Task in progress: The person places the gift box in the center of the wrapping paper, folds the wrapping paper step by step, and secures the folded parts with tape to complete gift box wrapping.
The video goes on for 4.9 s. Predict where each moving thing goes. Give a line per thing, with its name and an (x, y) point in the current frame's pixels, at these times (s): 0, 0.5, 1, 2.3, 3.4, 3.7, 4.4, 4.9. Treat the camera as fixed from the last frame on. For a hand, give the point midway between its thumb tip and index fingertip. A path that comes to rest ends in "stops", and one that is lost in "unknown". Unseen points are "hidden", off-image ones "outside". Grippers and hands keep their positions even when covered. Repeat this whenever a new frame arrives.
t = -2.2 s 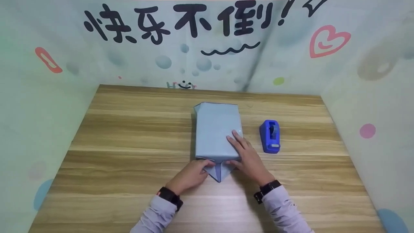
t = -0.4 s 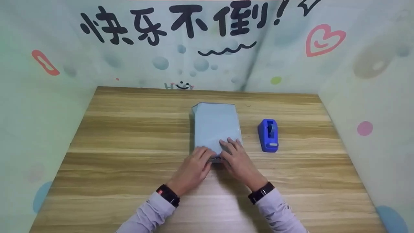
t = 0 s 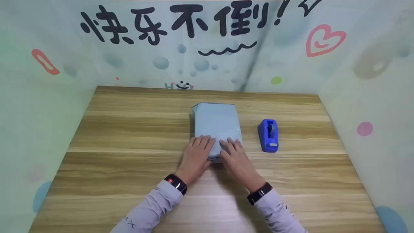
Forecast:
right hand: (221, 151) (238, 139) (271, 139) (278, 134) (275, 143) (276, 144) (253, 144) (216, 146)

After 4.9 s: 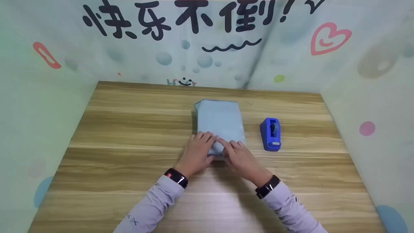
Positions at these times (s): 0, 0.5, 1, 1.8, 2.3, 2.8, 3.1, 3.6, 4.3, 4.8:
gift box in light blue wrapping paper: (220, 128) (220, 128) (220, 128) (220, 128) (220, 129) (220, 130) (220, 130) (224, 138) (226, 153) (227, 154)
left hand: (215, 142) (215, 142) (215, 142) (217, 142) (217, 142) (212, 132) (204, 131) (205, 148) (203, 145) (206, 142)
right hand: (219, 144) (219, 145) (219, 146) (220, 141) (242, 119) (241, 133) (242, 134) (244, 151) (245, 148) (242, 146)

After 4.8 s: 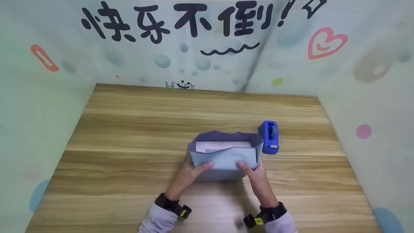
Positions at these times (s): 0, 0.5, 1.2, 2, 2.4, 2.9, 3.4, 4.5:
left hand: (205, 145) (205, 142) (200, 137) (205, 132) (198, 129) (241, 162) stops
right hand: (241, 150) (245, 145) (253, 139) (246, 137) (247, 136) (248, 139) (252, 136) (243, 149)

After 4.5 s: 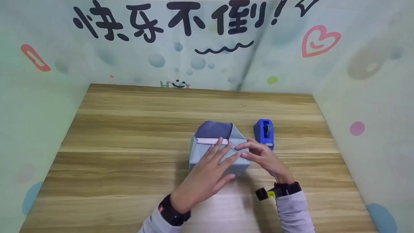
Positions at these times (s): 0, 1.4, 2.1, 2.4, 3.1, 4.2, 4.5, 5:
gift box in light blue wrapping paper: (219, 151) (220, 156) (219, 157) stops
left hand: (234, 158) (203, 145) (205, 142) (202, 142) (208, 155) stops
right hand: (238, 148) (238, 148) (236, 144) (237, 147) (236, 150) (267, 137) (267, 136) (266, 133)

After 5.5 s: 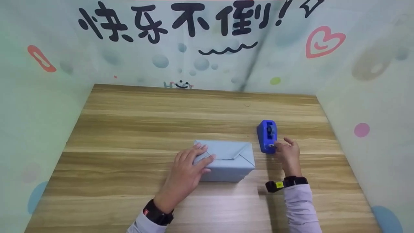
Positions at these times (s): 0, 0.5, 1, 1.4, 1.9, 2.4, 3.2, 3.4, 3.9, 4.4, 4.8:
right hand: (280, 135) (276, 142) (274, 144) (277, 145) (260, 129) (221, 137) (217, 144) stops

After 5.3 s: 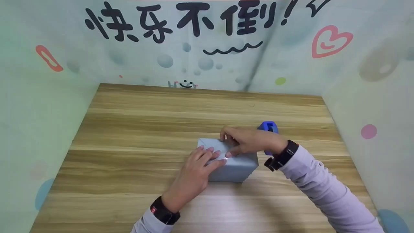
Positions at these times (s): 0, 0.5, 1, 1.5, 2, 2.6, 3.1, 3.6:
gift box in light blue wrapping paper: (228, 161) (227, 160) (226, 161) (223, 153) (228, 154) (228, 164) (222, 151) (219, 132)
left hand: (215, 159) (214, 159) (215, 156) (197, 157) (210, 169) (209, 164) (204, 148) (202, 128)
right hand: (223, 143) (224, 146) (223, 155) (229, 135) (246, 136) (248, 159) (241, 145) (237, 124)

